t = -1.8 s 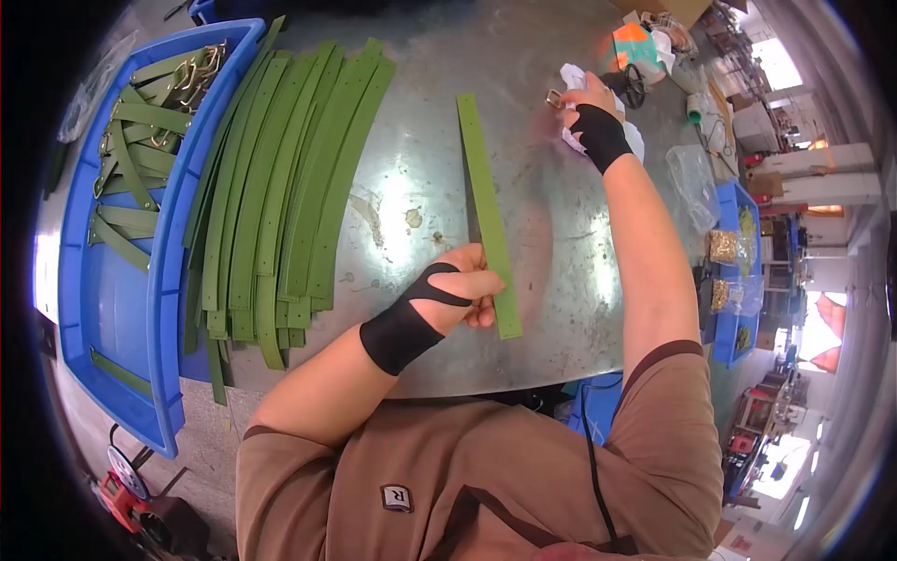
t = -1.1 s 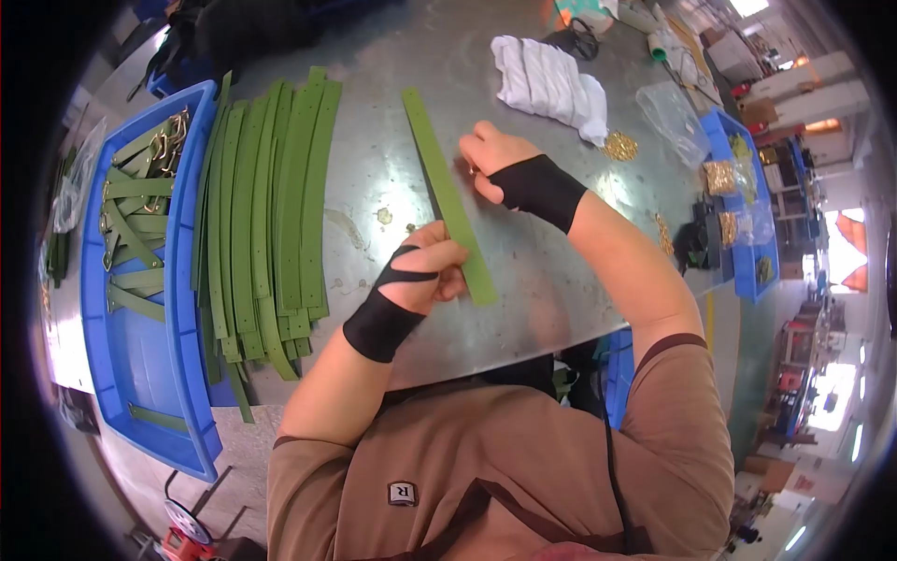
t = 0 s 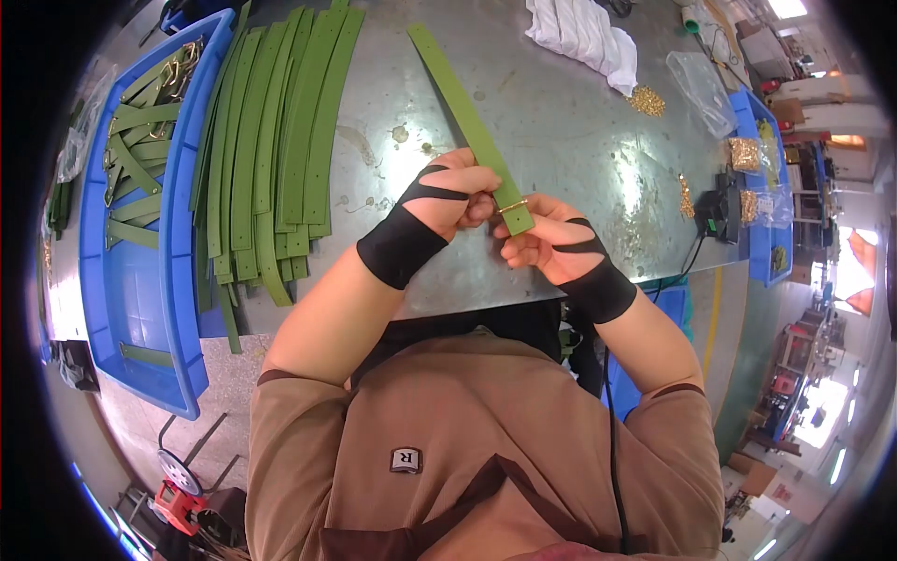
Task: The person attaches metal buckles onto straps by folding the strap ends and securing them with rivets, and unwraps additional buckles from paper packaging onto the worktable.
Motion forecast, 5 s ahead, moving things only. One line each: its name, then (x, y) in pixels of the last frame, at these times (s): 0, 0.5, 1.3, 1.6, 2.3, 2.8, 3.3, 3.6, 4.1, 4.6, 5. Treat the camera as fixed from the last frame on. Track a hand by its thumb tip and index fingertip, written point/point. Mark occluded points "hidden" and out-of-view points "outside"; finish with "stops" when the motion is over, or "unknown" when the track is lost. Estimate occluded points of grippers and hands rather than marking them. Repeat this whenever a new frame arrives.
green strap: (472, 126) (486, 117) (519, 88) (515, 82) (516, 95) (522, 100) (523, 98) (526, 99) (530, 80) (532, 76) (513, 71)
gold rectangular buckle: (512, 206) (507, 198) (506, 185) (498, 181) (504, 193) (502, 194) (506, 193) (508, 188) (507, 171) (502, 163) (482, 168)
left hand: (491, 178)/(494, 179) (501, 185)/(506, 190) (513, 190)/(507, 189) (490, 189)/(493, 181) (503, 175)/(500, 177) (501, 171)/(499, 182) (499, 169)/(499, 178) (504, 173)/(503, 170) (493, 153)/(497, 149) (487, 144)/(490, 141) (474, 146)/(477, 141)
right hand: (519, 218)/(515, 212) (529, 219)/(520, 211) (520, 165)/(517, 168) (512, 161)/(509, 162) (513, 162)/(513, 165) (522, 162)/(524, 142) (523, 161)/(518, 149) (521, 162)/(520, 146) (522, 143)/(527, 131) (522, 137)/(526, 127) (589, 149)/(594, 128)

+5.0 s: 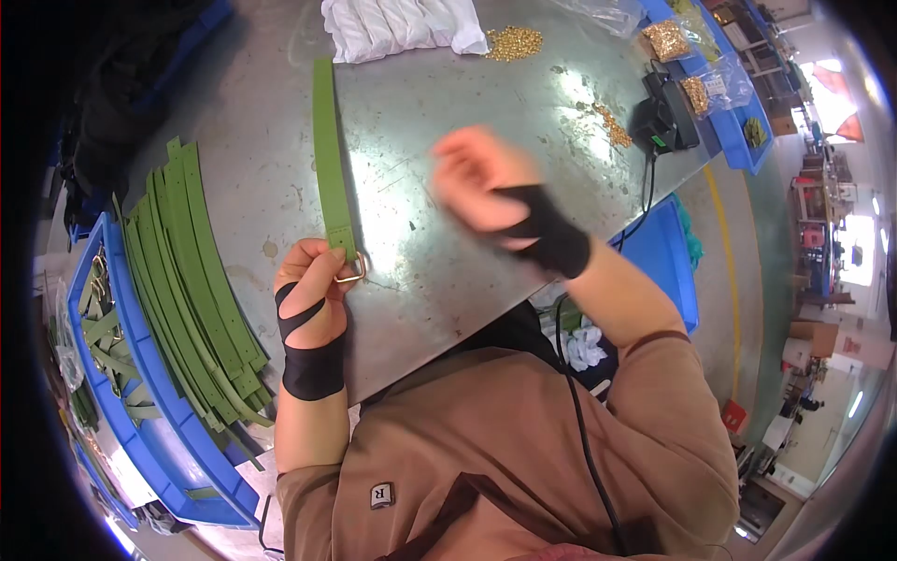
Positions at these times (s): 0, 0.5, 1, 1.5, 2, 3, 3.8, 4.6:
green strap: (328, 157) (330, 158) (336, 178) (337, 179) (337, 181) (350, 154) (296, 162) (351, 201)
gold rectangular buckle: (350, 269) (359, 271) (368, 282) (372, 281) (379, 280) (376, 273) (324, 284) hidden
small gold rivet post: hidden hidden hidden (391, 244) (372, 259) (360, 257) hidden hidden
left hand: (333, 254)/(332, 249) (339, 256)/(338, 253) (352, 264)/(350, 262) (356, 262)/(355, 260) (362, 265)/(364, 264) (359, 263)/(361, 259) (302, 262)/(306, 265) (357, 307)/(345, 293)
right hand: (442, 187)/(437, 159) (601, 111)/(606, 107) (614, 111)/(615, 112) (401, 238)/(397, 242) (382, 252)/(369, 253) (365, 248)/(353, 240) (312, 248)/(309, 246) (396, 277)/(357, 267)

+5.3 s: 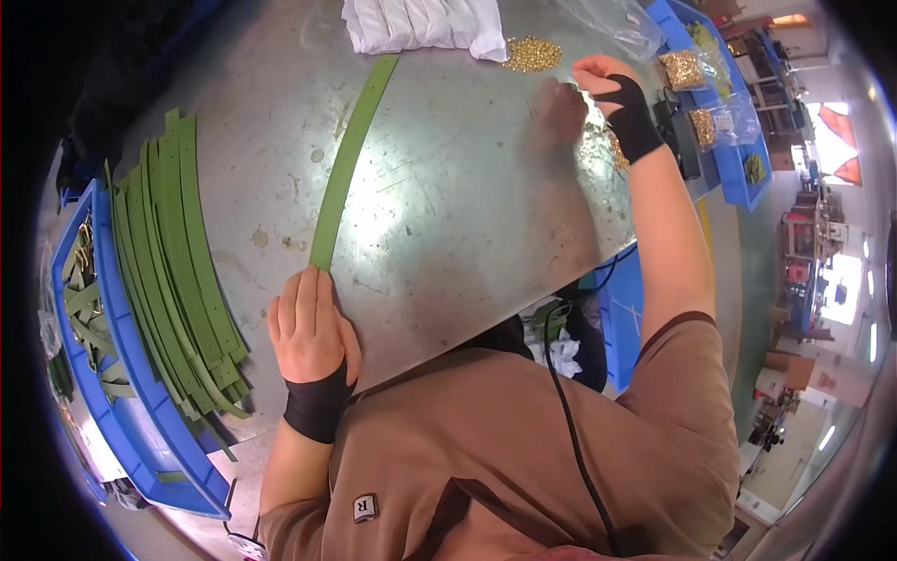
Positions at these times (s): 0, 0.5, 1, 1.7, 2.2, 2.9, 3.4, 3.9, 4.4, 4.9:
green strap: (345, 163) (351, 178) (366, 181) (384, 175) (389, 173) (386, 172) (386, 175) (387, 176) (386, 153) (373, 161)
left hand: (327, 313)/(321, 275) (340, 320)/(328, 276) (342, 324)/(330, 288) (347, 307)/(342, 286) (350, 306)/(340, 285) (348, 314)/(337, 288) (344, 309)/(338, 283) (345, 313)/(336, 287) (340, 317)/(333, 290) (335, 318)/(331, 299)
right hand: (577, 72)/(576, 68) (564, 71)/(570, 72) (351, 263)/(340, 265) (361, 264)/(353, 264) (364, 261)/(355, 263) (351, 257)/(340, 259) (365, 261)/(350, 264) (357, 262)/(351, 259) (348, 261)/(356, 243) (334, 271)/(348, 256)

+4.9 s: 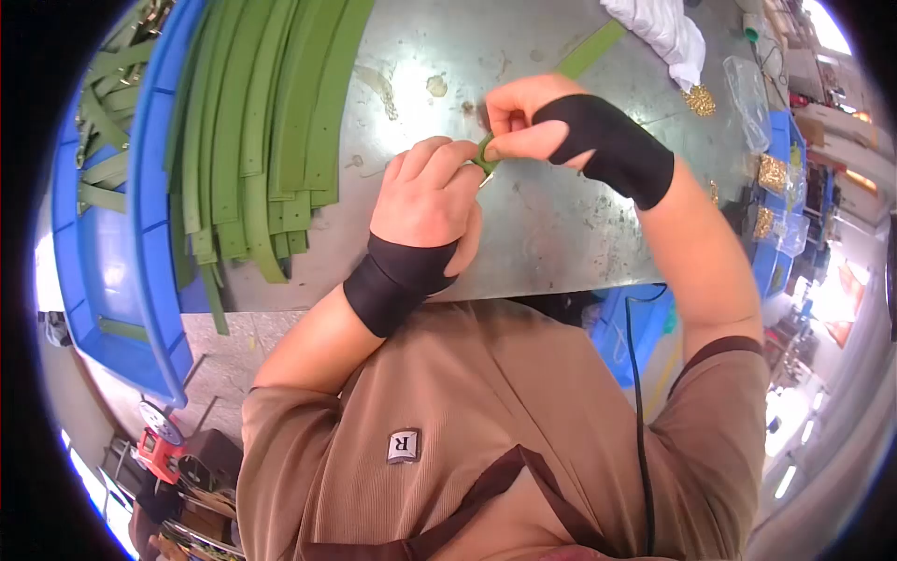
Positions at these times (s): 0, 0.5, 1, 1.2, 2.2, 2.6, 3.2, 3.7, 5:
green strap: (563, 73) (543, 134) (545, 149) stops
gold rectangular buckle: (485, 177) (456, 173) (424, 169) stops
small gold rivet cap: (475, 153) (460, 159) (445, 166) stops
white paper buckle packet: (687, 59) (687, 59) (687, 59) (679, 34) outside outside outside outside outside
left hand: (462, 201)/(475, 177) (440, 176)/(447, 152) (625, 37)/(600, 26) (598, 13)/(583, 17) outside outside outside outside outside
right hand: (497, 149)/(519, 143) (637, 156)/(632, 156) (700, 15)/(698, 30) (665, 14)/(670, 16) outside outside outside outside outside

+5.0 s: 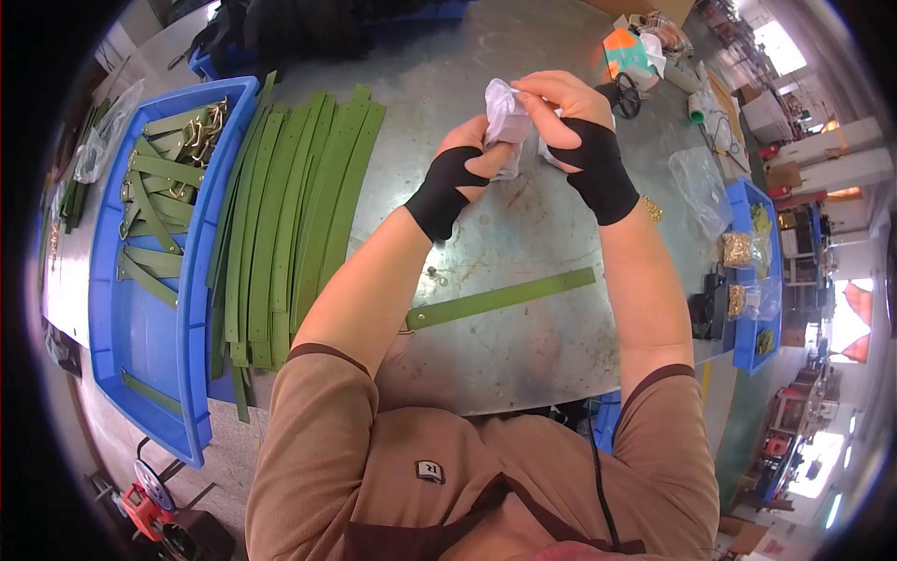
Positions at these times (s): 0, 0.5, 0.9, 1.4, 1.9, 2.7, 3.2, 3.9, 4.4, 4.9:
white paper buckle packet: (506, 123) (502, 125) (497, 117) (507, 97) (524, 75) (748, 370) (564, 455) hidden hidden hidden
white paper buckle packet: (608, 148) (608, 148) (608, 148) (608, 148) (608, 148) (608, 148) (608, 148) (608, 148) (609, 143) (566, 137)
bunch of gold buckles: hidden hidden hidden (458, 175) (490, 163) (491, 177) stops
left hand: (510, 142)/(508, 131) (481, 98)/(495, 91) (481, 95)/(493, 89) (487, 118)/(481, 102) (502, 140)/(490, 108) (456, 67)/(456, 67) (454, 43)/(458, 39) (455, 92)/(463, 85) (457, 94)/(466, 90) (492, 92)/(499, 101)
right hand: (529, 98)/(520, 85) (529, 90)/(523, 83) (529, 74)/(527, 73) (559, 50)/(559, 54) (580, 37)/(573, 43) (740, 409)/(745, 395) (571, 472)/(572, 476) (626, 146)/(629, 164) (610, 132)/(613, 142) (577, 137)/(570, 136)

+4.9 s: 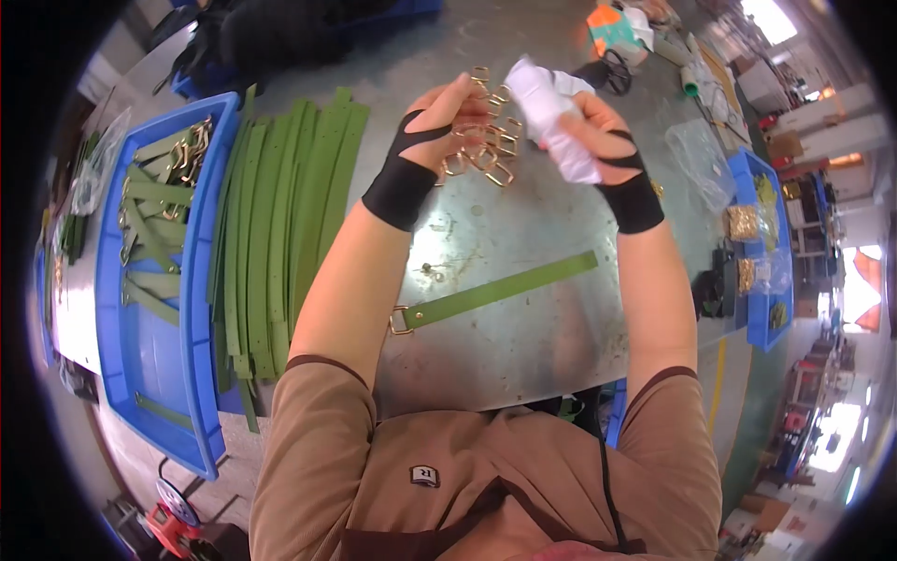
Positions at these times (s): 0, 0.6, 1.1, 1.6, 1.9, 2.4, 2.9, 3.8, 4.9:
white paper buckle packet: (552, 121) (509, 146) (520, 148) (519, 147) (515, 138) (522, 130) (498, 99) (490, 73) (735, 357)
bunch of gold buckles: hidden hidden hidden hidden hidden hidden hidden (474, 136) (486, 106)
left hand: (470, 83)/(480, 91) (472, 116)/(478, 96) (482, 117)/(474, 108) (474, 127)/(471, 128) (441, 106)/(453, 112) (503, 150)/(500, 100) (497, 123)/(489, 108) (498, 142)/(473, 88) (473, 86)/(460, 69)
right hand: (563, 120)/(557, 120) (512, 133)/(490, 133) (514, 142)/(496, 139) (519, 159)/(500, 144) (549, 142)/(524, 136) (508, 112)/(496, 106) (519, 87)/(521, 73) (541, 12)/(539, 7) (731, 397)/(725, 393)

